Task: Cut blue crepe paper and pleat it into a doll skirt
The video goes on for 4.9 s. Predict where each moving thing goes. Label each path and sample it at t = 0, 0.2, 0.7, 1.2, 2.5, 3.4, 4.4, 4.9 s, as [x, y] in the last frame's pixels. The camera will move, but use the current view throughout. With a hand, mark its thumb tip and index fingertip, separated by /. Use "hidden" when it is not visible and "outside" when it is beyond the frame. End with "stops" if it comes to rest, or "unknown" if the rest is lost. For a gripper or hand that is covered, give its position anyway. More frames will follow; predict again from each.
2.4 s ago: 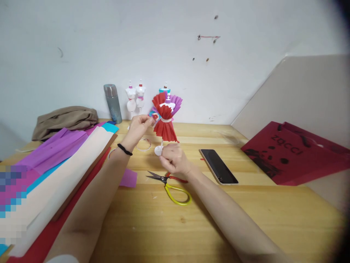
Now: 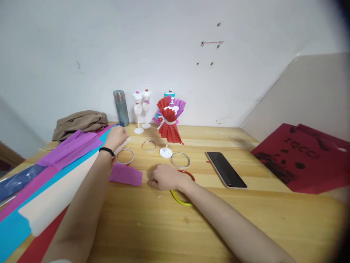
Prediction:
pale pink crepe paper sheet: [71, 184] [70, 186] [71, 185] [73, 180] [160, 159] [182, 154] [184, 131] [199, 123]
left hand: [127, 134]/[125, 137] [126, 135]/[123, 138] [114, 142]/[115, 141] [117, 137]/[117, 136] [179, 156]/[186, 147] unknown

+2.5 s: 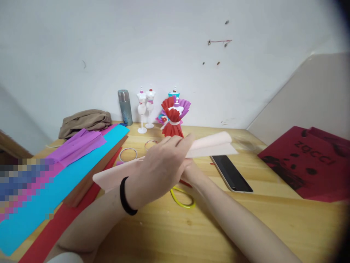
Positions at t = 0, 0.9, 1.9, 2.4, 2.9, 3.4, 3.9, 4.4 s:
pale pink crepe paper sheet: [164, 159] [187, 155] [190, 132] [208, 124] [187, 112] [217, 127] [236, 109] [225, 110]

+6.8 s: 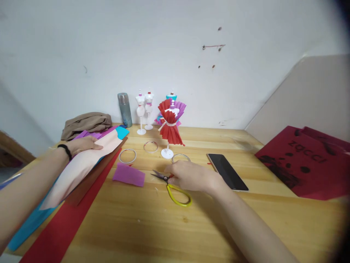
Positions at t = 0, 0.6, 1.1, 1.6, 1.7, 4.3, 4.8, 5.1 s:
pale pink crepe paper sheet: [81, 167] [115, 148] stops
bright blue crepe paper sheet: [34, 219] [34, 219] [76, 165] [76, 154] [72, 152] [129, 169] [128, 175] [128, 178]
left hand: [106, 148]/[102, 149] [102, 147]/[102, 148] [104, 145]/[105, 143] [87, 124]/[86, 124] [80, 119]/[80, 118] unknown
right hand: [173, 179]/[172, 180] [172, 177]/[173, 178] [172, 176]/[174, 177] [173, 177]/[172, 177] [173, 177]/[173, 178] [152, 167]/[149, 162] [177, 191]/[176, 185] [176, 188]/[170, 176]

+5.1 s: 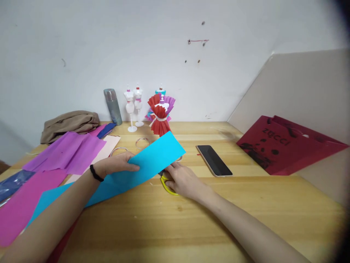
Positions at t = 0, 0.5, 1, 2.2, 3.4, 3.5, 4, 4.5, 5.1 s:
scissors with red and yellow handles: [165, 180] [164, 178] [163, 179] [166, 186] stops
left hand: [142, 170]/[137, 174] [142, 166]/[136, 173] [135, 167]/[136, 170] [134, 159]/[139, 156] [141, 160]/[139, 165] [141, 159]/[140, 163] [142, 158]/[144, 162] stops
right hand: [170, 181]/[163, 171] [169, 177]/[164, 170] [158, 182]/[155, 171] [156, 189]/[157, 180] [154, 191]/[155, 185] [154, 191]/[155, 185] [154, 190]/[161, 189] [155, 189]/[162, 189] [154, 188]/[164, 189]

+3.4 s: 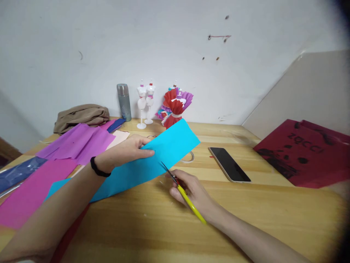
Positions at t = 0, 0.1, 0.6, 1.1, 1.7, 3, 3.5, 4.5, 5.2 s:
right hand: [167, 189]/[168, 183] [168, 189]/[168, 183] [168, 188]/[174, 188] [168, 187]/[176, 188] [167, 186]/[178, 188] [168, 187]/[179, 190] [167, 188]/[180, 190] stops

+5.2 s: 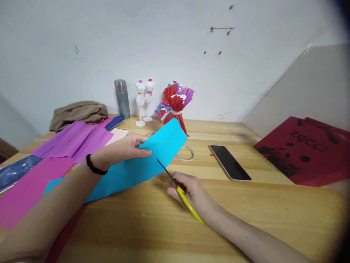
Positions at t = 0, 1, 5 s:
bright blue crepe paper sheet: [127, 171] [127, 176] [127, 180]
left hand: [157, 155]/[153, 158] [158, 158]/[157, 161] [158, 166]/[161, 166]
right hand: [165, 188]/[180, 191] [166, 190]/[172, 192] [165, 193]/[177, 194]

